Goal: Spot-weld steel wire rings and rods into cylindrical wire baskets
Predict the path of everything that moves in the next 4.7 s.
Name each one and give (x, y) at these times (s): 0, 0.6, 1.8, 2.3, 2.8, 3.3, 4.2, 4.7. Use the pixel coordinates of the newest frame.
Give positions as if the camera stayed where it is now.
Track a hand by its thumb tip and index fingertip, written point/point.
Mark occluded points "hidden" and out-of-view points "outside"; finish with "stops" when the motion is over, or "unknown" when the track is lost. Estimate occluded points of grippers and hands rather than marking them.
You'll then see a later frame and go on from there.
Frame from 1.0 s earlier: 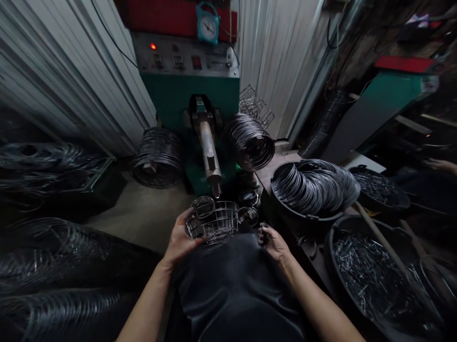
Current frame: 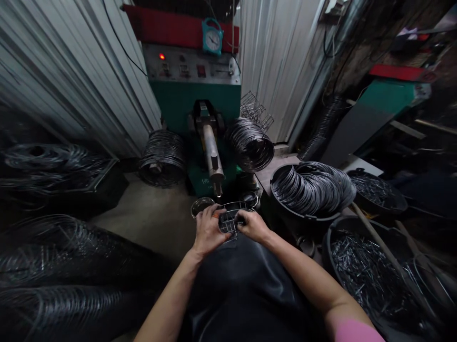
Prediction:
cylindrical steel wire basket: (228, 220) (226, 219) (221, 202) (218, 202) (213, 203) (216, 207) (223, 217) (220, 209)
bunch of short steel rods: (240, 220) hidden (240, 204) (254, 228) (268, 230) (251, 232) (231, 225) hidden
left hand: (228, 231)/(225, 211) (224, 229)/(219, 209) (218, 208)/(209, 193) (215, 200)/(204, 188) (208, 212)/(193, 201) unknown
right hand: (240, 226)/(234, 223) (234, 229)/(226, 227) (232, 210)/(234, 205) (248, 221)/(251, 220) (259, 231)/(258, 230) (248, 243)/(244, 230) (232, 228)/(223, 226) (227, 213)/(219, 212)

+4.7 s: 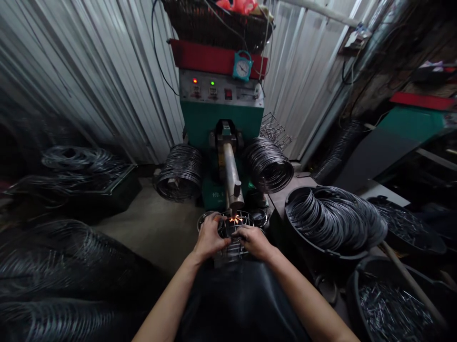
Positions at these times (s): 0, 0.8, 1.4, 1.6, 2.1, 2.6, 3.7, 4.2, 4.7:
cylindrical steel wire basket: (232, 234) (233, 238) (240, 253) (241, 255) (239, 248) (233, 239) (232, 222) hidden hidden
bunch of short steel rods: hidden hidden hidden hidden hidden hidden (267, 262) (273, 259) (280, 276)
left hand: (227, 237)/(225, 219) (228, 248)/(224, 227) (236, 264)/(231, 241) (234, 265)/(231, 241) (233, 257)/(230, 237) (227, 242)/(226, 223) (228, 220)/(221, 206) unknown
right hand: (239, 240)/(231, 237) (238, 246)/(234, 242) (246, 263)/(239, 261) (246, 276)/(239, 265) (244, 260)/(236, 258) (239, 244)/(231, 241) (263, 254)/(264, 251) (271, 249)/(271, 246) (272, 273)/(272, 270)

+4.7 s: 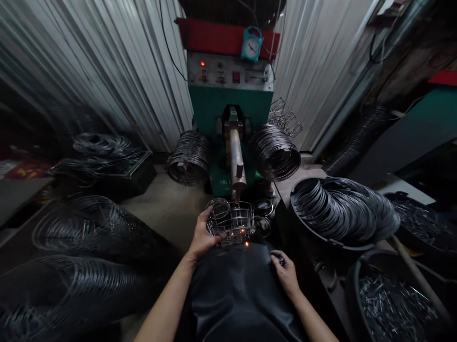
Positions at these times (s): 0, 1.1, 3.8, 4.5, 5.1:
cylindrical steel wire basket: hidden (243, 238) (229, 208) (238, 228) (243, 235)
right hand: (272, 256)/(272, 253) (247, 246)/(240, 243) (270, 261)/(268, 260) (250, 238)/(248, 232) (250, 242)/(241, 236)

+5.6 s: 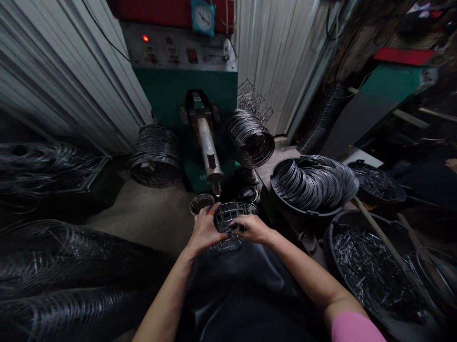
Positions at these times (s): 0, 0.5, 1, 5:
cylindrical steel wire basket: (228, 224) (226, 218) (220, 211) (220, 198)
left hand: (225, 232)/(219, 203) (220, 227)/(215, 199) (216, 216)/(210, 190) (205, 221)/(186, 212)
right hand: (234, 233)/(228, 227) (232, 226)/(224, 225) (224, 213)/(219, 211) (259, 248)/(253, 245)

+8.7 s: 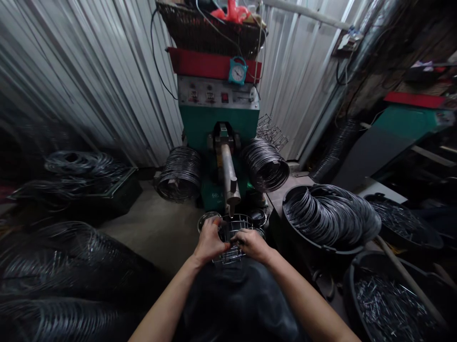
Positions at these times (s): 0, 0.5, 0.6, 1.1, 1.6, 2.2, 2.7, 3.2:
cylindrical steel wire basket: (232, 237) (233, 235) (231, 228) (230, 222) (233, 224) (235, 233) (227, 238) (228, 234)
bunch of short steel rods: hidden hidden hidden (253, 232) (264, 276) (268, 279) hidden hidden
left hand: (226, 241)/(225, 224) (228, 233)/(225, 217) (229, 228)/(222, 210) (227, 221)/(219, 202) (229, 225)/(221, 205) (230, 235)/(223, 212) (224, 211)/(220, 216) (206, 229)/(209, 224)
right hand: (238, 243)/(230, 242) (239, 235)/(231, 234) (237, 230)/(231, 228) (246, 231)/(245, 229) (256, 272)/(256, 277) (261, 274)/(260, 282) (235, 210)/(237, 213) (237, 202)/(239, 206)

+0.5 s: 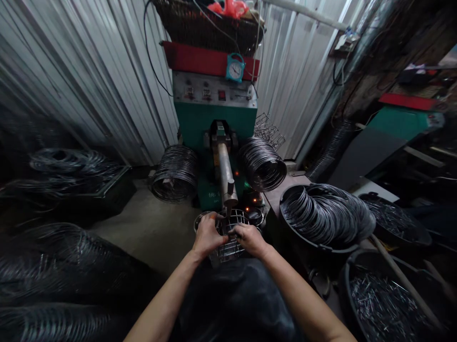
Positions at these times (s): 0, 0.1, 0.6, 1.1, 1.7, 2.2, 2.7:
cylindrical steel wire basket: (230, 235) (229, 228) (227, 222) (230, 224) (232, 233) (224, 237) (225, 233)
bunch of short steel rods: hidden hidden (251, 232) (261, 276) (266, 279) hidden hidden
left hand: (225, 233)/(222, 217) (226, 228)/(219, 210) (224, 221)/(216, 202) (226, 225)/(218, 205) (228, 235)/(220, 212) (221, 211)/(217, 216) (203, 229)/(206, 224)
right hand: (236, 235)/(228, 234) (235, 229)/(228, 228) (244, 230)/(242, 229) (254, 272)/(253, 277) (258, 274)/(257, 281) (233, 210)/(234, 213) (235, 202)/(237, 206)

